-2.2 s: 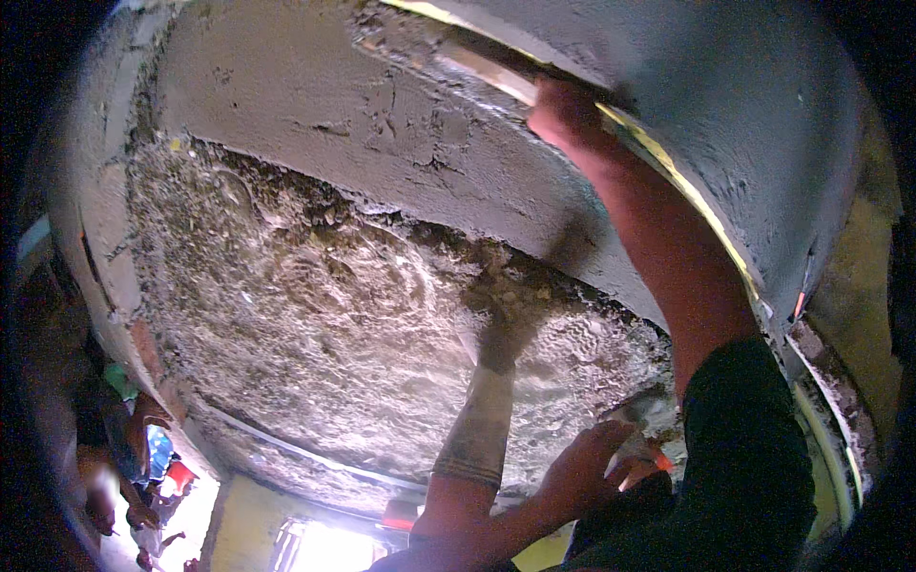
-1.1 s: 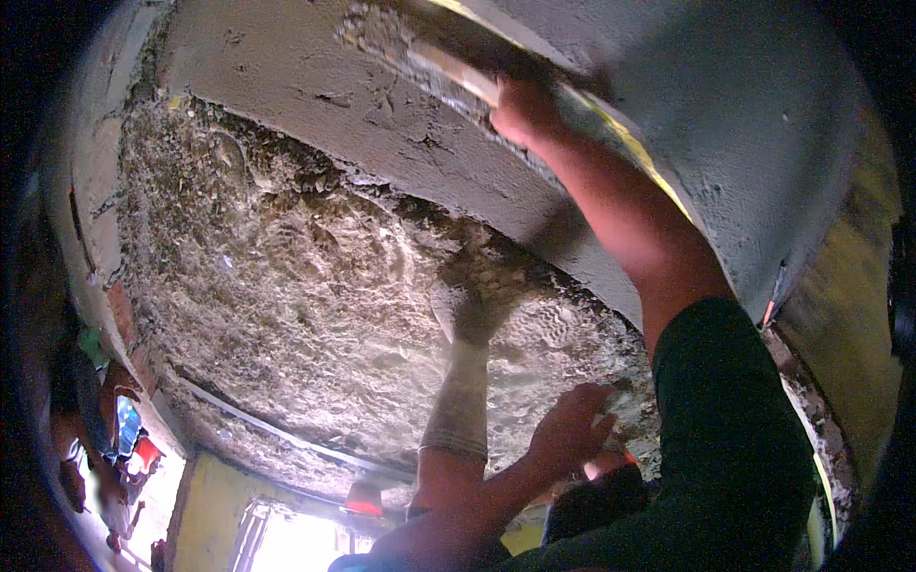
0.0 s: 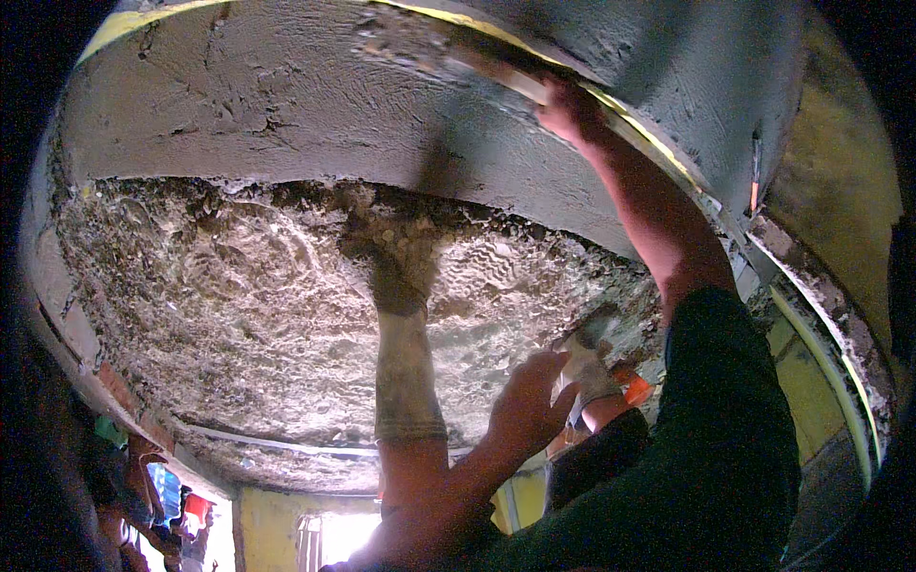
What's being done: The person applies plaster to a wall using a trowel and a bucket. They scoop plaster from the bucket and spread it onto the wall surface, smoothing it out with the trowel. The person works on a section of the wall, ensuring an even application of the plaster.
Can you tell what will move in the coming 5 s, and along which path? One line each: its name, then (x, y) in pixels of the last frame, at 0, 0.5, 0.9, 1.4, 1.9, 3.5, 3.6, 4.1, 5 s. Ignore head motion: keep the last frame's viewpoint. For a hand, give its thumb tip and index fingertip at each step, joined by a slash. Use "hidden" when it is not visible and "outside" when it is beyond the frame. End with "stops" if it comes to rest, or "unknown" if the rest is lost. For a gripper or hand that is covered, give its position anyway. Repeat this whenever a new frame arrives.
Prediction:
long plastering float with wooden handle: (527, 89) (506, 167) (562, 162) (388, 102) (509, 142) (332, 74) (390, 94) (267, 37) (271, 82)
left hand: (573, 387)/(564, 356) (572, 390)/(562, 361) (581, 392)/(570, 360) (575, 395)/(566, 361) (571, 391)/(565, 354) (559, 381)/(551, 339) (555, 384)/(549, 336) (539, 381)/(532, 331) (522, 376)/(512, 320)
right hand: (538, 104)/(535, 72) (527, 186)/(526, 157) (574, 193)/(584, 167) (413, 119)/(411, 91) (539, 164)/(538, 135) (358, 81)/(356, 57) (428, 110)/(425, 82) (269, 44)/(266, 18) (303, 91)/(291, 56)

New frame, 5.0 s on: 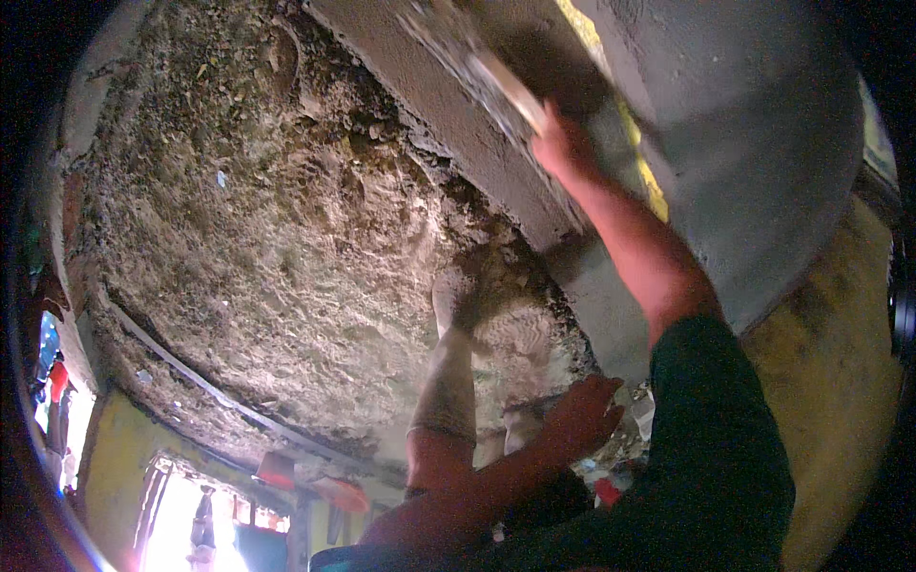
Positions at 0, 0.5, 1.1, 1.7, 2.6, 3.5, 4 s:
long plastering float with wooden handle: (518, 100) (487, 28) (558, 107) (494, 18) (600, 124) outside outside
left hand: (616, 411)/(616, 380) (617, 406)/(619, 375) (617, 395)/(612, 372) (616, 401)/(614, 377) (568, 427)/(568, 394) (499, 320)/(499, 275) (487, 293)/(497, 241)
right hand: (538, 135)/(549, 102) (507, 48)/(511, 26) (567, 149)/(589, 119) (509, 40)/(515, 11) (615, 166)/(630, 138) outside outside

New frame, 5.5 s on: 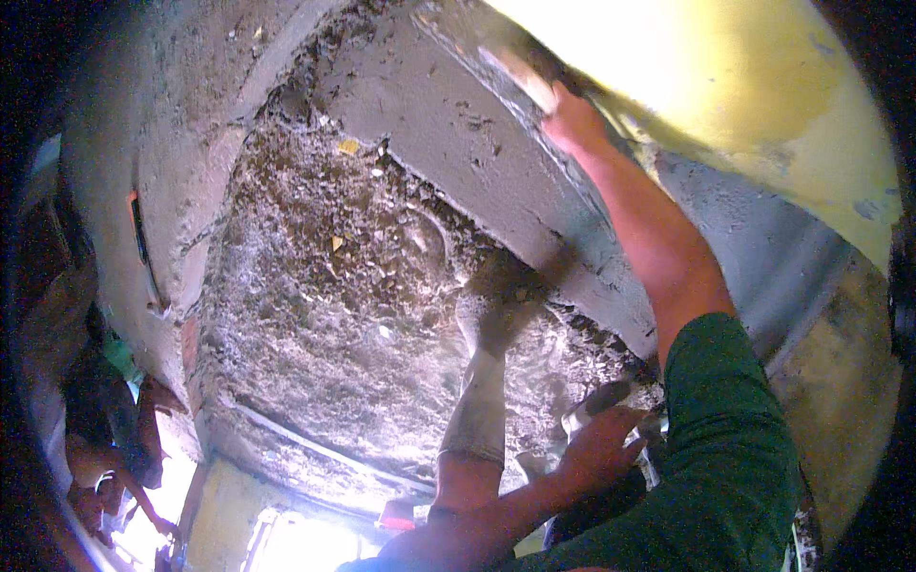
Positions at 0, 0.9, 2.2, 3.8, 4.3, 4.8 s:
long plastering float with wooden handle: (537, 93) (610, 305) (685, 413) (610, 487) (609, 485) (527, 492)
small trowel with orange handle: hidden hidden hidden (587, 490) (587, 490) (611, 509)
left hand: (643, 439)/(641, 410) (621, 440)/(618, 419) (624, 502)/(636, 487) (595, 507)/(604, 494) (588, 511)/(595, 497) (513, 515)/(510, 503)
right hand: (548, 120)/(550, 91) (624, 343)/(636, 313) (674, 439)/(688, 418) (579, 500)/(587, 498) (582, 507)/(582, 507) (611, 526)/(613, 523)

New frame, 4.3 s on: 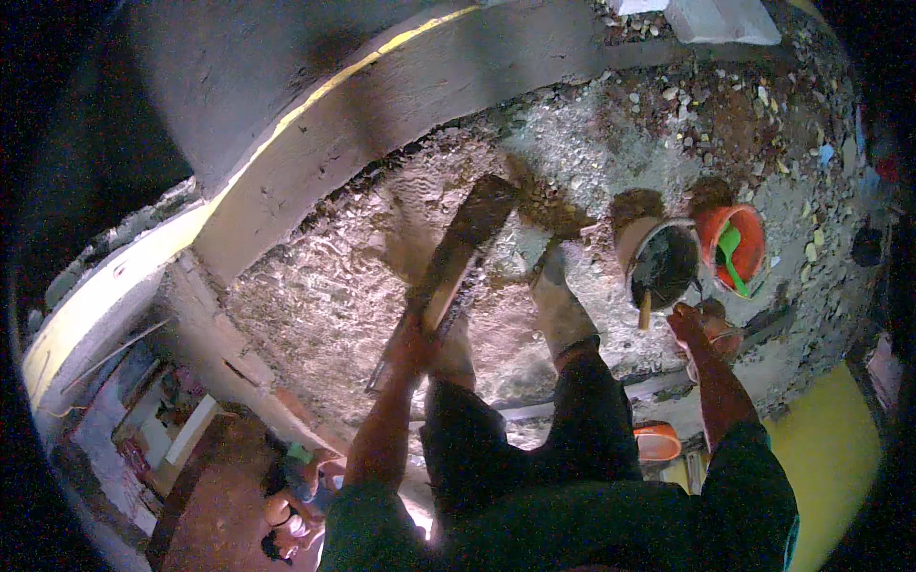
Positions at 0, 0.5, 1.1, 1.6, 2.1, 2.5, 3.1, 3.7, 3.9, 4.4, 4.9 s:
long plastering float with wooden handle: (447, 283) (368, 357) (363, 400) (326, 390) (358, 368) (361, 373) (362, 358) (364, 350) (367, 344) (369, 343) (373, 340)
gray mortar bucket with wire handle: (658, 262) (572, 282) (383, 258) (345, 274) stops
small trowel with orange handle: (647, 292) (544, 305) (360, 294) (313, 313) (350, 283) (364, 289) (372, 250) (379, 271) (382, 272) (345, 251) (291, 152)
left hand: (421, 338)/(407, 315) (380, 388)/(361, 375) (374, 426)/(364, 417) (350, 401)/(347, 403) (372, 353)/(380, 361) (374, 363)/(380, 368) (380, 355)/(383, 361) (382, 349)/(386, 357) (385, 341)/(388, 348) (386, 341)/(389, 349) (392, 336)/(392, 344)
right hand: (648, 322)/(652, 321) (566, 333)/(577, 327) (378, 268)/(383, 265) (325, 299)/(319, 285) (343, 282)/(350, 279) (381, 290)/(378, 281) (389, 256)/(389, 246) (391, 282)/(393, 273) (391, 282)/(391, 275) (366, 264)/(355, 253) (312, 169)/(298, 153)

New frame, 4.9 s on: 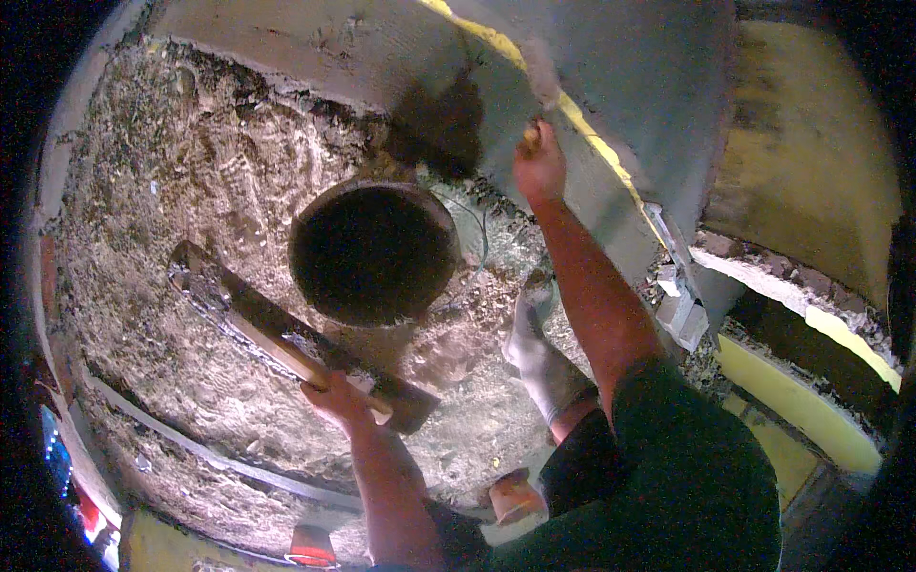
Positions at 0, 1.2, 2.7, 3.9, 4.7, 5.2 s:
long plastering float with wooden handle: (292, 347) (290, 351) (290, 347) (236, 346) (132, 490) (105, 351)
gray mortar bucket with wire handle: (374, 252) (374, 252) (374, 252) (374, 252) (229, 331) (231, 334)
small trowel with orange handle: (540, 109) (406, 271) (413, 55) (415, 262) (267, 317) (265, 333)
left hand: (338, 370)/(311, 372) (333, 377)/(312, 377) (331, 372)/(323, 378) (282, 373)/(264, 375) (166, 503)/(157, 501) (151, 419)/(131, 398)
right hand: (524, 144)/(544, 121) (414, 300)/(414, 289) (415, 83)/(427, 67) (491, 248)/(491, 242) (222, 375)/(227, 376) (565, 506)/(591, 481)

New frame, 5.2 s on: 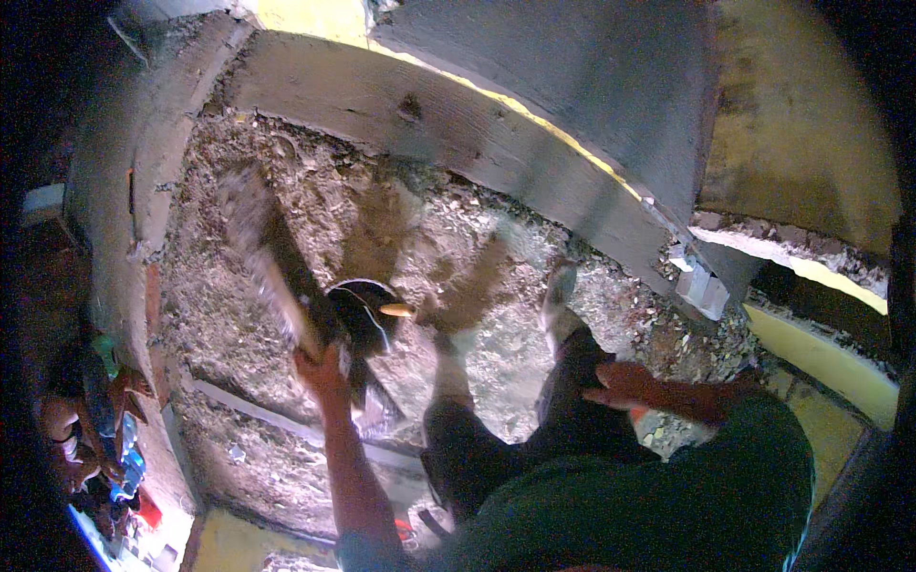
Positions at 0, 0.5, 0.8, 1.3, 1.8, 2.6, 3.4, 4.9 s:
long plastering float with wooden handle: (301, 307) (499, 216) (543, 197) (531, 169) (535, 141) (523, 132) (526, 133) (560, 167)
left hand: (336, 343)/(314, 337) (529, 234)/(509, 235) (568, 209)/(545, 213) (547, 169)/(532, 173) (548, 137)/(534, 143) (547, 143)/(536, 141) (496, 238)/(488, 237) (469, 234)/(463, 232)
right hand: (588, 396)/(606, 384) (676, 396)/(675, 395) (708, 400)/(702, 400) (673, 278)/(674, 261) (660, 256)/(664, 237) (658, 238)/(662, 222) (526, 138)/(529, 125) (580, 183)/(572, 163)

